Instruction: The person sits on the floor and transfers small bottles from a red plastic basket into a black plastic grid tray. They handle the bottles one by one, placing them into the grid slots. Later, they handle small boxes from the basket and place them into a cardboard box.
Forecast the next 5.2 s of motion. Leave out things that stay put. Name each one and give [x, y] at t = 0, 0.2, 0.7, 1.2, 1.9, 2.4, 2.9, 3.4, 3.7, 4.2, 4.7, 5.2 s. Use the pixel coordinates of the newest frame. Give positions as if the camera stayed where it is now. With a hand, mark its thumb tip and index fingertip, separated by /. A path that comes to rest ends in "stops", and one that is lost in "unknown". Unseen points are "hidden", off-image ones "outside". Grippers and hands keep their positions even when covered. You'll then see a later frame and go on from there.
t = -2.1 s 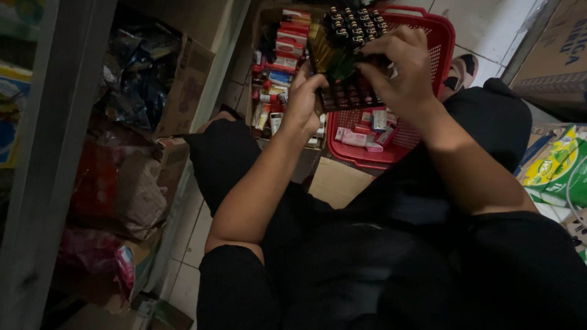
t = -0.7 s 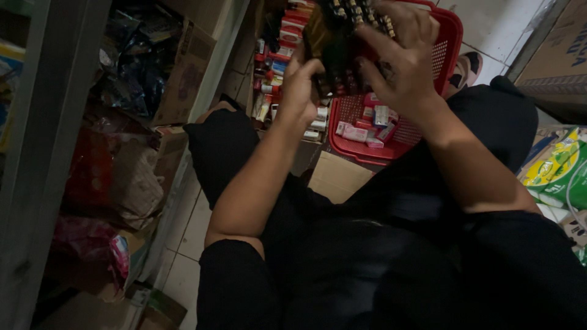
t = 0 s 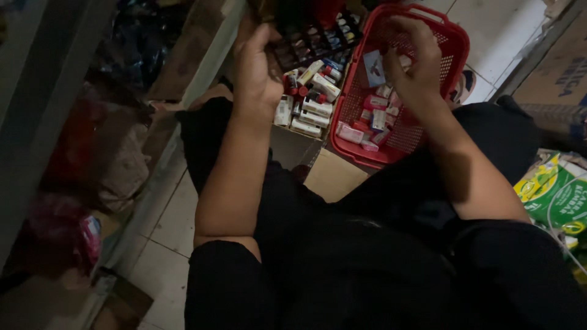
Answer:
black grid tray of lighters: [310, 23] [298, 26] [294, 17] [293, 2] [304, 10] outside outside outside outside [358, 30] [367, 36] [364, 36]
bunch of blue lighters: hidden hidden hidden hidden hidden hidden hidden hidden outside [464, 10] [475, 12] [470, 2]
left hand: [263, 27]/[272, 22] [258, 30]/[266, 30] [257, 28]/[260, 10] [257, 30]/[240, 1] [271, 35]/[262, 3] [277, 26]/outside [280, 21]/outside [284, 24]/outside [290, 28]/outside [320, 47]/[326, 16] [330, 53]/[344, 29] [328, 56]/[338, 27]
right hand: [390, 48]/[394, 20] [364, 55]/[361, 36] [317, 69]/[310, 49] [294, 1]/outside [312, 48]/[317, 38] [319, 34]/[325, 26] [314, 31]/[319, 24] [336, 28]/[339, 25] outside [447, 17]/outside [462, 17]/outside [453, 7]/outside

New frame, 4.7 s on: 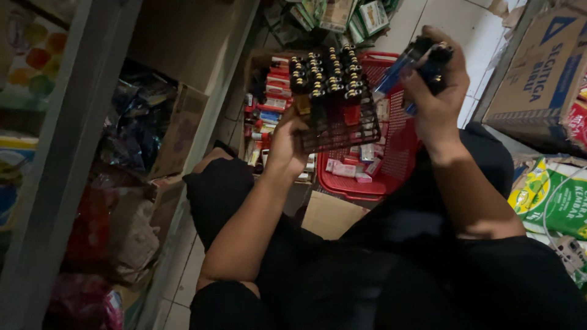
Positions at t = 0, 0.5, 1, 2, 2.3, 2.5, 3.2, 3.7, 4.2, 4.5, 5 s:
bunch of blue lighters: [415, 66] [409, 58] [390, 76] [405, 63] [389, 74] [390, 74] [389, 81] [386, 90] [389, 91] [390, 84] [402, 86]
left hand: [306, 120]/[313, 98] [304, 124]/[307, 98] [301, 129]/[306, 99] [296, 125]/[301, 97] [296, 125]/[300, 97] [294, 126]/[299, 96] stops
right hand: [405, 72]/[426, 38] [396, 64]/[418, 36] [378, 80]/[380, 50] [397, 50]/[398, 41] [390, 52]/[383, 51] [388, 54]/[379, 51] [385, 69]/[377, 41] [386, 67]/[381, 59] [393, 66]/[390, 59] [394, 66]/[388, 53] [416, 71]/[402, 54]

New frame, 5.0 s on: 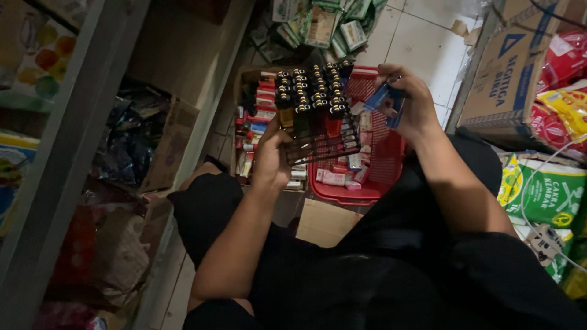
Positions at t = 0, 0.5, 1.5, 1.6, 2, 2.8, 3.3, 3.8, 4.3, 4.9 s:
black grid tray of lighters: [317, 113] [319, 114] [328, 123] [329, 123] [329, 123] [331, 121] [330, 123] [319, 115] [322, 116] [329, 121]
bunch of blue lighters: [385, 97] [386, 94] [375, 101] [377, 101] [378, 101] [390, 102] [386, 105] [385, 111] [371, 101] [376, 95]
left hand: [288, 138]/[290, 106] [291, 138]/[293, 108] [300, 145]/[304, 115] [299, 145]/[305, 115] [300, 144]/[304, 115] [300, 143]/[307, 114] [301, 145]/[308, 115] [292, 140]/[296, 115] [293, 142]/[299, 118] [300, 143]/[304, 115]
right hand: [397, 83]/[383, 68] [399, 77]/[391, 58] [376, 100]/[382, 88] [375, 101]/[385, 84] [376, 98]/[382, 86] [371, 98]/[380, 72] [366, 99]/[369, 81] [384, 85]/[381, 67] [386, 94]/[376, 71] [387, 93]/[400, 74]

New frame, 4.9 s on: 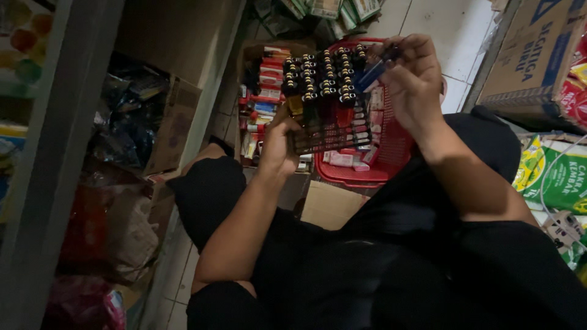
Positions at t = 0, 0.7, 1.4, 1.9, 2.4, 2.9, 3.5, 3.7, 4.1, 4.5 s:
black grid tray of lighters: [327, 99] [329, 100] [330, 100] [291, 85] [249, 90] [228, 95] [222, 100] [217, 97] [198, 82] [221, 82]
bunch of blue lighters: [378, 69] [374, 70] [365, 69] hidden hidden hidden hidden hidden hidden hidden
left hand: [297, 124]/[302, 93] [298, 125]/[300, 93] [298, 125]/[301, 93] [269, 115]/[263, 82] [223, 116]/[208, 92] [200, 119]/[186, 98] [197, 125]/[183, 102] [191, 125]/[178, 101] [184, 129]/[170, 96] [205, 123]/[193, 92]
right hand: [390, 66]/[405, 44] [373, 76]/[388, 48] [372, 83]/[371, 63] [373, 80]/[367, 59] [308, 120]/[298, 113] [255, 105]/[251, 100] [229, 114]/[223, 103] [222, 104]/[214, 92] [227, 71]/[222, 61] [261, 99]/[261, 98]

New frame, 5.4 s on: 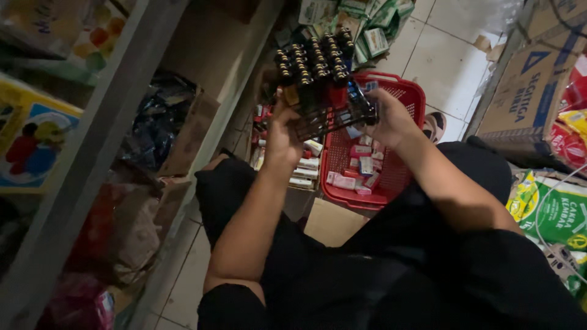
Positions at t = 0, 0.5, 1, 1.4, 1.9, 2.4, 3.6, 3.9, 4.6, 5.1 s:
black grid tray of lighters: [321, 84] [309, 83] [313, 90] [322, 96] [330, 102] [339, 108] [340, 111] [340, 111] [336, 105] [335, 101]
bunch of blue lighters: [363, 101] [387, 79] [386, 79] [396, 80] [408, 80] [393, 82] [393, 91] [394, 94] [401, 91] [391, 86]
left hand: [297, 114]/[295, 85] [289, 117]/[288, 93] [292, 117]/[295, 96] [296, 124]/[298, 102] [304, 124]/[308, 106] [309, 130]/[314, 103] [310, 133]/[315, 105] [310, 132]/[317, 104] [308, 129]/[313, 104] [309, 126]/[312, 103]
right hand: [372, 92]/[361, 96] [394, 87]/[378, 79] [379, 94]/[381, 80] [394, 88]/[399, 77] [404, 77]/[411, 68] [380, 92]/[388, 77] [384, 97]/[392, 82] [383, 98]/[387, 84] [403, 83]/[389, 71] [398, 83]/[395, 58]

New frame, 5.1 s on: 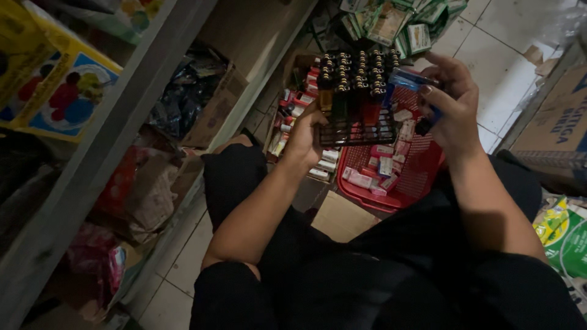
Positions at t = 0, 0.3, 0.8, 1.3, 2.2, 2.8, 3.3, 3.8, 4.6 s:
bunch of blue lighters: [420, 92] [428, 93] [426, 88] [398, 98] [395, 101] hidden hidden hidden hidden
single blue lighter: hidden hidden hidden hidden hidden hidden hidden [412, 86] [428, 74]
left hand: [326, 118]/[334, 95] [324, 121]/[333, 96] [323, 120]/[330, 98] [322, 121]/[332, 101] [324, 124]/[333, 96] [320, 116]/[328, 95] stops
right hand: [427, 90]/[430, 63] [435, 83]/[440, 66] [442, 78]/[447, 72] [412, 101]/[403, 80] [406, 97]/[405, 84] [376, 115]/[369, 120] [381, 120]/[374, 119] [417, 90]/[416, 76] [424, 90]/[436, 69]

